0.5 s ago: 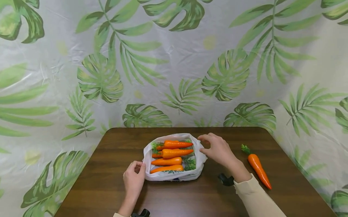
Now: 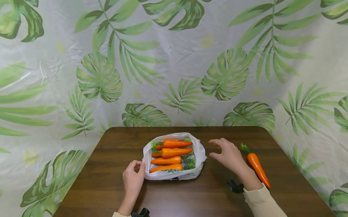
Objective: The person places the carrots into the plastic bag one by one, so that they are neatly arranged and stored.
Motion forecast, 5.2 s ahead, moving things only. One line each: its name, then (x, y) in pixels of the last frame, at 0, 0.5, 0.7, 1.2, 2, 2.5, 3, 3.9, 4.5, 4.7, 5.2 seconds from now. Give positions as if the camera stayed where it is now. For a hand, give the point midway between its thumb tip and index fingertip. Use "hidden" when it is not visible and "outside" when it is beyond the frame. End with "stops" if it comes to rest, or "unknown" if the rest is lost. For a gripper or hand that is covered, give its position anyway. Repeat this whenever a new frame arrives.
orange carrot with green top: (257, 166) (257, 166) (256, 165) (253, 162) (253, 162) (252, 163) (248, 160) (235, 156) (227, 151) (223, 149) (213, 147)
right hand: (211, 148) (226, 150) (233, 151) (242, 154) (251, 157) (249, 159) (245, 156) (233, 151) (225, 148) (222, 146) (212, 144)

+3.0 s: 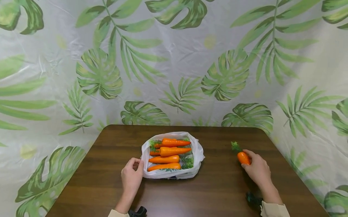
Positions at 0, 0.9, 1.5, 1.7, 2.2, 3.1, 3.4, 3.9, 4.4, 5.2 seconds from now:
orange carrot with green top: (246, 160) (234, 156) (225, 151) (222, 149) (212, 146) (193, 145) (187, 145) (175, 149) (169, 155) (169, 161)
right hand: (243, 156) (231, 152) (223, 148) (220, 146) (211, 144) (192, 142) (185, 144) (174, 147) (169, 153) (168, 157)

